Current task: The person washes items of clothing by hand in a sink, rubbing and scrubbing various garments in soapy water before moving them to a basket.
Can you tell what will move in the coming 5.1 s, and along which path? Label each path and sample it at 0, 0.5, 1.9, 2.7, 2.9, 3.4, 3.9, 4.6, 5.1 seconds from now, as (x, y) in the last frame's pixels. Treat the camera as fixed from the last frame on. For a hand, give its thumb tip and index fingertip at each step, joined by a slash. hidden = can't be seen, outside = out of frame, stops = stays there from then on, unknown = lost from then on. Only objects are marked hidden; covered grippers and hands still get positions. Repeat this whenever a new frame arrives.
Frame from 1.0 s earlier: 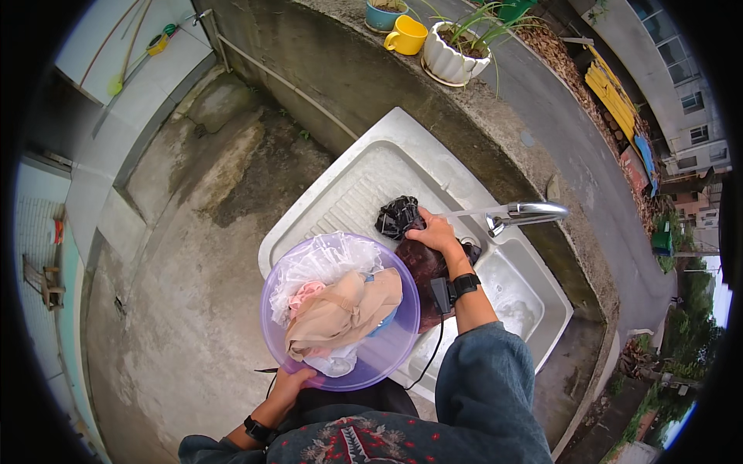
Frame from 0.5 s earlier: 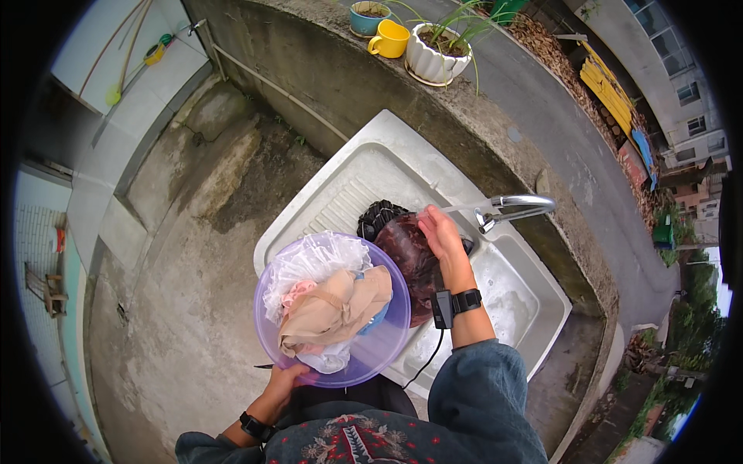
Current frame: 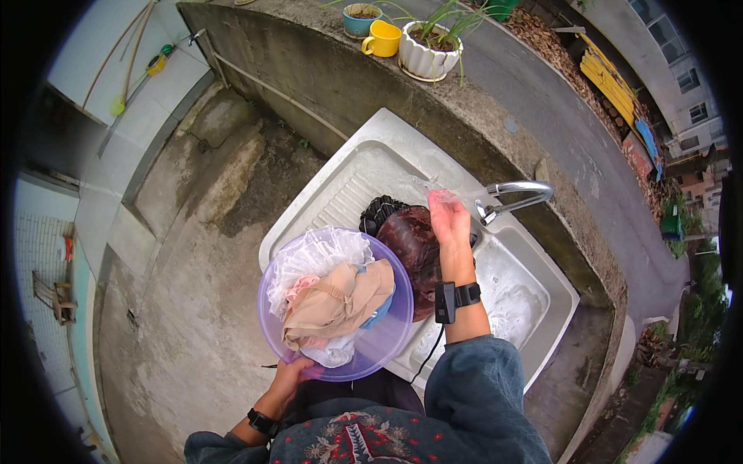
purple plastic basin of clothes: (336, 304) (335, 304) (333, 268) stops
left hand: (309, 363)/(308, 348) (309, 363)/(310, 351) (276, 310)/(280, 296) (240, 309)/(218, 286) (245, 312)/(224, 288) (276, 311)/(266, 288) (270, 306)/(262, 284) (270, 307)/(264, 285) (266, 321)/(261, 300)
right hand: (451, 193)/(439, 188) (449, 206)/(438, 204) (462, 272)/(461, 246) (514, 190)/(513, 170) (514, 187)/(508, 177) (513, 189)/(508, 182) (483, 214)/(480, 202) (489, 233)/(494, 212) (507, 202)/(503, 196)

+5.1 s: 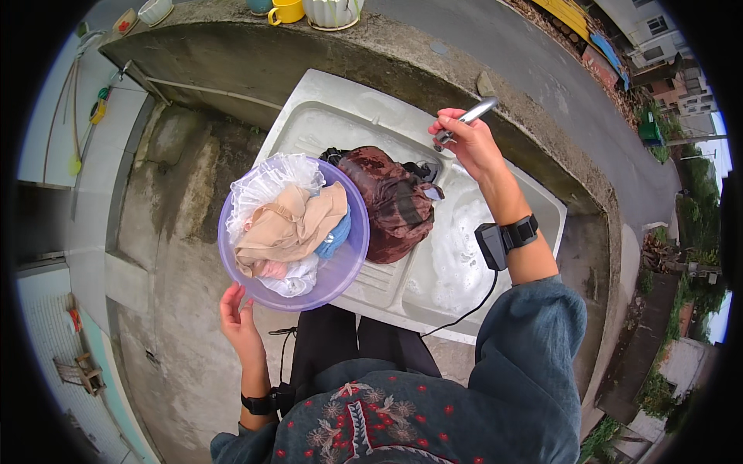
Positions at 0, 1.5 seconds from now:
curved chrome faucet spout: (474, 113) (474, 85)
left hand: (245, 305)/(235, 285) (337, 351)/(335, 340)
right hand: (445, 118)/(440, 114) (459, 260)/(458, 253)

